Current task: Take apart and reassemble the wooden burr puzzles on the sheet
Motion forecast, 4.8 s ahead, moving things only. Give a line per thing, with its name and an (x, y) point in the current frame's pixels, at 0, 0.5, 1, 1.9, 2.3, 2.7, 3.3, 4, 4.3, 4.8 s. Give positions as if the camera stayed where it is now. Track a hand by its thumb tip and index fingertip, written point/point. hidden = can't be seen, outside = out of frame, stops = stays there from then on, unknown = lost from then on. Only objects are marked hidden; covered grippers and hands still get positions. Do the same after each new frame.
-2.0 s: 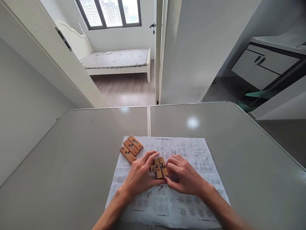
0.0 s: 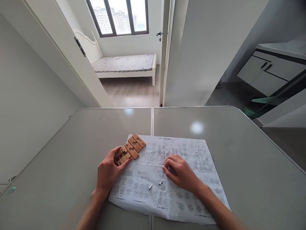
flat wooden slat marked 1: (135, 144) (135, 144) (135, 144) (135, 144) (135, 144) (135, 144) (135, 144) (143, 149) (147, 152) (153, 156)
flat wooden slat marked 2: (139, 141) (139, 141) (139, 141) (139, 141) (139, 141) (139, 141) (139, 141) (139, 134) (150, 145) (158, 150)
left hand: (129, 157)/(121, 148) (122, 153)/(118, 149) (112, 154)/(115, 152) (113, 154)/(115, 152) (115, 154)/(115, 152) (127, 154)/(124, 148) (153, 149)/(148, 137) (150, 144)/(146, 134) (152, 147)/(150, 135) (157, 157)/(153, 141)

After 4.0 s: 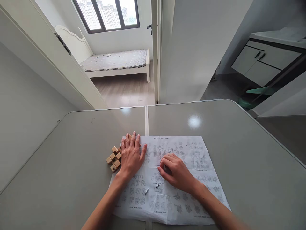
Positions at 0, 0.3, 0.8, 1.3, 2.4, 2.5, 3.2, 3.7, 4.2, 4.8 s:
flat wooden slat with side notch: (122, 153) (123, 151) hidden hidden (146, 150) (145, 150) (144, 148) (155, 151) stops
flat wooden slat marked 1: (134, 155) (138, 158) (145, 161) (149, 156) (153, 156) stops
flat wooden slat marked 2: (130, 137) (143, 149) (150, 156) (155, 151) (164, 147) (164, 147) (163, 145) (162, 143) (159, 143) (149, 146)
left hand: (145, 145)/(140, 135) (147, 148)/(144, 136) (152, 159)/(147, 143) (155, 159)/(151, 141) (147, 156)/(143, 148) (148, 155)/(143, 152) (146, 154)/(144, 158) (151, 157)/(154, 163) stops
right hand: (160, 167)/(163, 172) (160, 167)/(163, 172) (160, 167)/(164, 172) (161, 165)/(165, 170) (169, 156)/(166, 148) (169, 155)/(166, 148) (169, 152)/(168, 152) (169, 153)/(164, 146) (167, 155)/(163, 142) (162, 163)/(156, 148)

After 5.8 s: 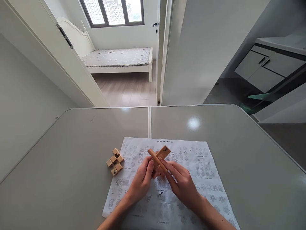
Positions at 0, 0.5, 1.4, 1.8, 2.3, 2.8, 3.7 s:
flat wooden slat with side notch: (160, 156) (151, 150) (154, 150) (156, 153) (163, 159) (166, 163) (203, 151)
flat wooden slat marked 1: (160, 172) (160, 172) (173, 156) (170, 159) (165, 168) (167, 171) (200, 153)
flat wooden slat marked 2: (157, 160) (149, 154) (154, 157) (156, 158) (163, 164) (167, 166) (205, 152)
left hand: (154, 161)/(158, 167) (147, 155)/(149, 164) (156, 160)/(158, 161) (158, 162)/(159, 161) (160, 169)/(165, 173) (163, 174)/(168, 179) (164, 174)/(168, 176)
right hand: (166, 171)/(160, 159) (158, 178)/(160, 153) (176, 164)/(172, 147) (175, 168)/(168, 149) (164, 176)/(165, 152) (165, 179)/(169, 153) (199, 155)/(206, 144)

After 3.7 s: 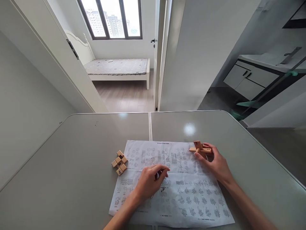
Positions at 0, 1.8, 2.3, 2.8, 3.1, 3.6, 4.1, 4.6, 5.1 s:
flat wooden slat marked 1: (197, 151) (199, 145) stops
notched wooden block marked 3: (117, 168) (115, 167) (125, 164) (168, 174) (167, 173) (164, 164) (161, 154) (163, 154) (168, 145)
notched wooden block marked 2: (120, 164) (119, 163) (130, 160) (173, 172) (173, 172) (174, 180) stops
notched wooden key block: (122, 157) (122, 157) (134, 157) (177, 172) (178, 173) (180, 169) (177, 151) (171, 164) (170, 156)
left hand: (166, 171)/(170, 173) (126, 163)/(116, 151) (136, 162)/(130, 153) (177, 184)/(175, 164) (173, 187)/(172, 162) (166, 176)/(166, 157) (166, 163)/(160, 147) (167, 162)/(162, 147) (162, 155)/(158, 143)

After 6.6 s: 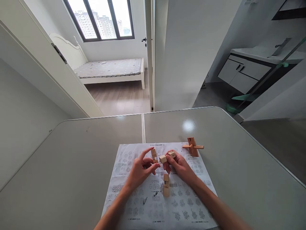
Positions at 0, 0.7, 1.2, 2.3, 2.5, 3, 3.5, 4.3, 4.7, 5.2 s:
notched wooden block marked 3: (154, 157) (158, 160) (157, 158) (159, 170) (159, 170) (161, 167) (153, 156) (159, 165) (161, 170) (164, 171)
notched wooden block marked 2: (166, 185) (166, 185) (166, 185) (166, 185) (166, 185) (166, 185) (166, 186) (166, 164) (165, 167) (165, 173)
notched wooden key block: (167, 157) (164, 163) (161, 160) (159, 164) (160, 164) (161, 161) (151, 153) (156, 160) (161, 166) (164, 169)
left hand: (160, 164)/(155, 149) (162, 171)/(161, 156) (160, 166)/(158, 154) (158, 166)/(163, 161) (159, 166)/(164, 163) (164, 176)/(160, 157) (158, 163)/(151, 151) (162, 173)/(159, 156) (162, 175)/(164, 161) (163, 179)/(166, 164)
right hand: (167, 156)/(167, 161) (163, 162)/(163, 159) (165, 160)/(162, 159) (162, 165)/(164, 167) (162, 166)/(165, 168) (165, 159)/(163, 159) (165, 203)/(163, 175) (167, 173)/(165, 158) (166, 176)/(165, 160) (164, 180)/(164, 163)

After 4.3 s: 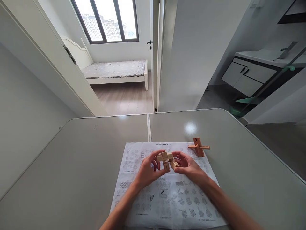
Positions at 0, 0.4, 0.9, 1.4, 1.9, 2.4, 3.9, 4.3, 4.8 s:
notched wooden block marked 3: (165, 162) (168, 167) (171, 167) (168, 166) (169, 166) (177, 147) (183, 144) stops
notched wooden block marked 2: (173, 160) (172, 164) (172, 169) (168, 163) (169, 165) (177, 146) (183, 144) stops
notched wooden key block: (163, 157) (167, 162) (171, 165) (167, 160) (167, 165) (178, 147) (183, 144) stops
left hand: (169, 169)/(166, 153) (169, 172)/(170, 158) (170, 175)/(172, 161) (171, 177)/(168, 156) (169, 176)/(169, 156) (162, 158)/(160, 146) (162, 155)/(162, 155) stops
right hand: (174, 170)/(171, 156) (173, 172)/(171, 157) (171, 176)/(170, 160) (172, 163)/(170, 162) (173, 160)/(178, 171) (181, 147)/(181, 159) (178, 151)/(177, 157) (190, 146)/(194, 160) (200, 142)/(199, 157)

